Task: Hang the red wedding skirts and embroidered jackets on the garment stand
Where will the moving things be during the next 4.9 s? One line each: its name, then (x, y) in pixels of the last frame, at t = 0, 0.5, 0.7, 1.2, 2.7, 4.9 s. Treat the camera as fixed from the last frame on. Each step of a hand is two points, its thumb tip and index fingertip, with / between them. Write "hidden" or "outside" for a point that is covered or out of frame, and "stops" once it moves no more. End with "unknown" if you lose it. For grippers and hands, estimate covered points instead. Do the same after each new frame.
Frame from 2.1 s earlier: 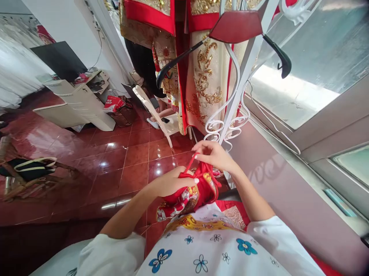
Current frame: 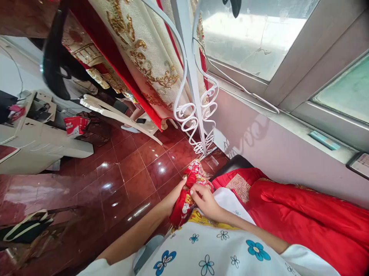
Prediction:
red pleated skirt with embroidered panels: (186, 198) (174, 178) (165, 173) (185, 175) (154, 214) (136, 212)
left hand: (190, 180)/(195, 191) (178, 164)/(170, 181) (168, 162)/(157, 185) (181, 180)/(168, 191) (150, 145)/(160, 157) unknown
right hand: (191, 191)/(194, 198) (181, 181)/(184, 193) (173, 181)/(178, 199) (184, 175)/(186, 191) (186, 201)/(174, 192) (187, 199)/(187, 188)

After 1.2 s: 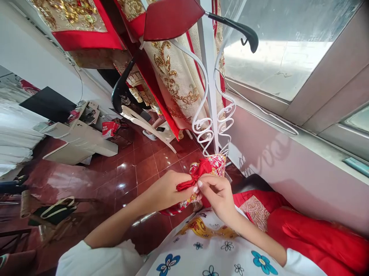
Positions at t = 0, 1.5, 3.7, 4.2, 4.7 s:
red pleated skirt with embroidered panels: (197, 182) (172, 207) (152, 209) (152, 198) (180, 170)
left hand: (193, 187)/(181, 195) (177, 151)/(181, 162) (64, 204)/(31, 188) (64, 164)/(31, 162) (121, 133)/(124, 132)
right hand: (197, 182)/(198, 198) (199, 201)/(190, 192) (196, 210)/(197, 198) (207, 176)/(202, 177) unknown

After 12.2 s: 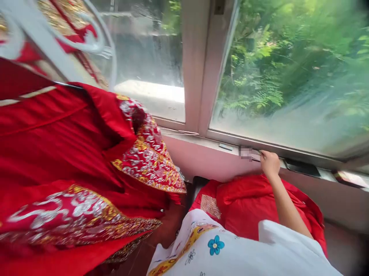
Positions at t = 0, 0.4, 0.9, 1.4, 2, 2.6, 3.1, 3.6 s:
red pleated skirt with embroidered panels: (81, 180) (81, 180) (81, 180) (102, 184) (91, 203) (83, 198) (86, 207) (104, 180)

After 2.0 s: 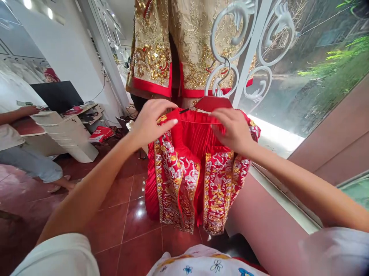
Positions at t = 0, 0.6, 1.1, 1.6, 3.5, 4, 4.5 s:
red pleated skirt with embroidered panels: (196, 169) (194, 163) (190, 168) (201, 163) (182, 153) stops
left hand: (180, 125)/(181, 114) (169, 98)/(158, 115) (172, 108)/(173, 110) (155, 148)/(158, 144) (179, 224)/(179, 232) (191, 216)/(189, 218) (161, 141)/(158, 133)
right hand: (211, 127)/(204, 121) (193, 107)/(190, 109) (192, 104)/(189, 108) (183, 116)/(181, 110) (210, 233)/(211, 234) unknown

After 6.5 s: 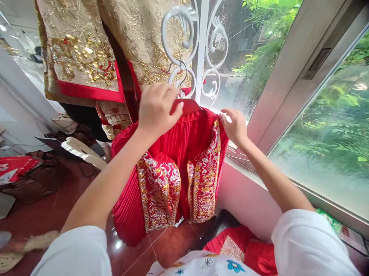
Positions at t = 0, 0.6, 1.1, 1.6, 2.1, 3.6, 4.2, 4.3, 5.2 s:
red pleated skirt with embroidered panels: (173, 172) (174, 169) (168, 167) (179, 165) (184, 174) (184, 176) (185, 169) (184, 168) (179, 171)
left hand: (181, 104)/(183, 96) (203, 106)/(203, 108) (219, 109)/(209, 107) (218, 116)/(209, 117) (175, 118)/(176, 109) (142, 122)/(142, 122) (138, 112)/(136, 123) (137, 110)/(135, 121) (166, 167)/(164, 166)
right hand: (222, 113)/(222, 118) (225, 101)/(222, 105) (218, 136)/(218, 144) (247, 105)/(245, 117) (224, 146)/(224, 145) (141, 109)/(148, 114) (208, 112)/(205, 116) (208, 106)/(207, 112) (200, 149)/(198, 149)

